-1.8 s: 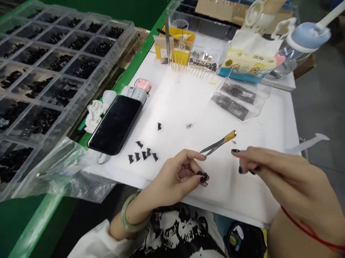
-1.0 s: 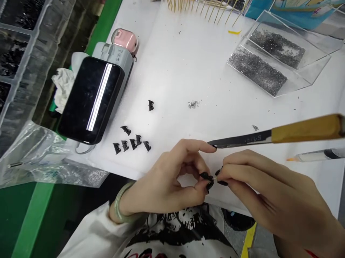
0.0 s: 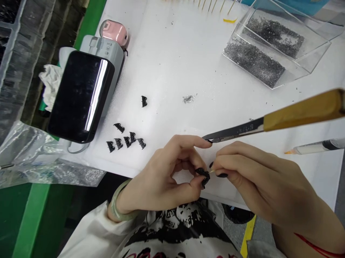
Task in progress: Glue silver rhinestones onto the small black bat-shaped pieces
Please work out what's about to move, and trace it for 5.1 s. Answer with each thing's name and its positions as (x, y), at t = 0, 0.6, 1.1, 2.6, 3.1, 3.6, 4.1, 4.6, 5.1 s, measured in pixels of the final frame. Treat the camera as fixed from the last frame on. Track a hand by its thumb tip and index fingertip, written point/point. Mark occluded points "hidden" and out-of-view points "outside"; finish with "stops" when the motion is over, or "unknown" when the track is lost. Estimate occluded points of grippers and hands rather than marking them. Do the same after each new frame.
metal tweezers with yellow end: (272, 122) (272, 121) (271, 120) (270, 118) (236, 129) (236, 141) (249, 126) (319, 98) (240, 114)
wooden toothpick: (212, 171) (212, 173) (217, 172) (239, 171) (224, 118) (234, 76) stops
small black bat-shaped piece: (205, 174) (204, 173) (205, 174) (205, 173) (200, 169) (200, 169) (199, 165) (199, 165) (134, 114)
left hand: (202, 180)/(216, 148) (203, 179)/(215, 148) (203, 178)/(215, 148) (197, 174)/(215, 151) (200, 171)/(203, 148) (200, 175)/(198, 147) (199, 168)/(195, 136) (203, 172)/(196, 142) (118, 109)/(142, 85)
right hand: (231, 162)/(216, 175) (228, 164)/(216, 174) (226, 168)/(219, 178) (242, 158)/(242, 174) (239, 113)/(229, 125) (223, 138)/(195, 122) (211, 135)/(204, 145) (256, 118)/(252, 123) (211, 131)/(206, 133)

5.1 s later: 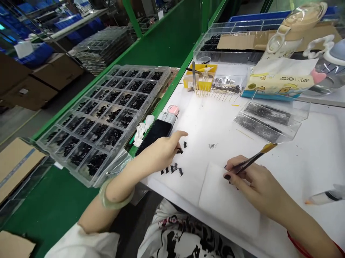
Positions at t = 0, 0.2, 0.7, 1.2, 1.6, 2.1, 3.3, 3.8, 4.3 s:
metal tweezers with yellow end: (251, 161) (249, 160) (284, 163) (278, 161) (270, 155) (281, 160) (236, 137) (234, 138) (246, 143)
small black bat-shaped piece: (169, 158) (169, 158) hidden hidden hidden (227, 189) hidden hidden hidden
left hand: (170, 147)/(186, 135) (173, 142)/(186, 134) (163, 157)/(162, 162) (163, 158)/(165, 161) (169, 157)/(167, 160) (212, 193)/(222, 193) unknown
right hand: (231, 169)/(227, 171) (229, 169)/(227, 170) (234, 166)/(232, 172) (230, 161)/(231, 162) (228, 159)/(231, 157) (234, 155)/(237, 154) (218, 142)/(219, 141) (219, 143)/(220, 143) (232, 145)/(237, 147)

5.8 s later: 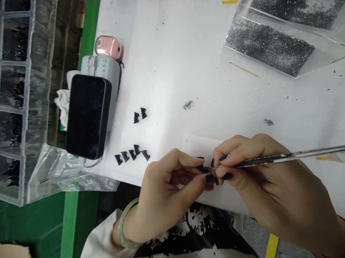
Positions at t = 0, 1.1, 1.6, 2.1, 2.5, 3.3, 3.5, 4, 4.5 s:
metal tweezers with yellow end: (275, 158) (270, 155) (270, 156) (267, 157) (265, 159) (264, 158) (264, 158) (268, 159) (270, 156)
right hand: (222, 165)/(230, 173) (215, 163)/(225, 166) (216, 163)/(227, 169) (216, 163)/(228, 169) (215, 162)/(229, 168) (215, 162)/(226, 168) (217, 160)/(226, 170) (214, 162)/(229, 172) (213, 162)/(225, 169)

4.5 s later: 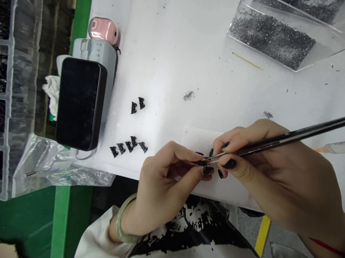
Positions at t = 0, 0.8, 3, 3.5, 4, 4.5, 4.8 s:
metal tweezers with yellow end: (274, 142) (293, 132) outside outside (344, 133) (340, 148) outside
small black bat-shaped piece: (202, 163) (202, 163) hidden hidden hidden (228, 156) (226, 157)
right hand: (214, 151)/(227, 158) (218, 153)/(230, 159) (293, 127)/(297, 123) (296, 124)/(297, 124) (302, 130)/(311, 147) (260, 149)/(281, 157) (261, 149)/(288, 158)

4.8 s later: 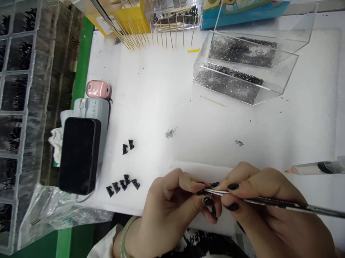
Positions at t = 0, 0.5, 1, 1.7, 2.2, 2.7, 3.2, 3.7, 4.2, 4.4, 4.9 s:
metal tweezers with yellow end: (275, 203) (273, 204) (269, 185) (268, 180) (266, 172) (267, 173) (265, 170) (264, 171) (263, 172) (265, 172) (266, 171)
left hand: (207, 192)/(197, 196) (207, 191)/(194, 196) (212, 192)/(201, 198) (209, 194)/(209, 198) (210, 194)/(210, 197) (209, 195)/(212, 196) (210, 196)/(211, 196) (207, 195)/(208, 198) (208, 194)/(207, 195) stops
right hand: (225, 188)/(236, 203) (220, 191)/(228, 201) (225, 184)/(233, 193) (224, 183)/(233, 190) (222, 176)/(233, 188) (225, 179)/(234, 192) (220, 171)/(233, 186) (219, 175)/(231, 187) (219, 171)/(234, 184) (221, 174)/(233, 187) (225, 171)/(238, 183)

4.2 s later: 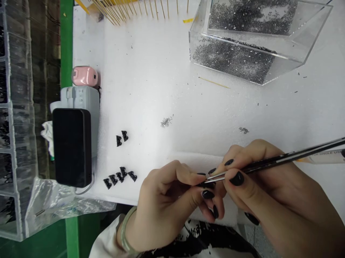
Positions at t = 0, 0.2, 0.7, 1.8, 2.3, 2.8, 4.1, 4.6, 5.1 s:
metal tweezers with yellow end: (275, 161) (277, 161) (278, 159) hidden hidden hidden (209, 108) (207, 105) (208, 104)
small black bat-shaped piece: (206, 185) (206, 185) (207, 185) (116, 148) (113, 148) stops
small black bat-shaped piece: (108, 183) (108, 183) (108, 183) (111, 186) (111, 187) (92, 222) hidden hidden hidden
left hand: (207, 185)/(205, 188) (206, 184)/(206, 190) (206, 187)/(203, 189) (114, 148)/(122, 129) (111, 182)/(120, 178) (118, 201)/(119, 198) (191, 210)/(187, 196) stops
right hand: (219, 161)/(236, 175) (222, 164)/(236, 179) (226, 161)/(242, 174) unknown

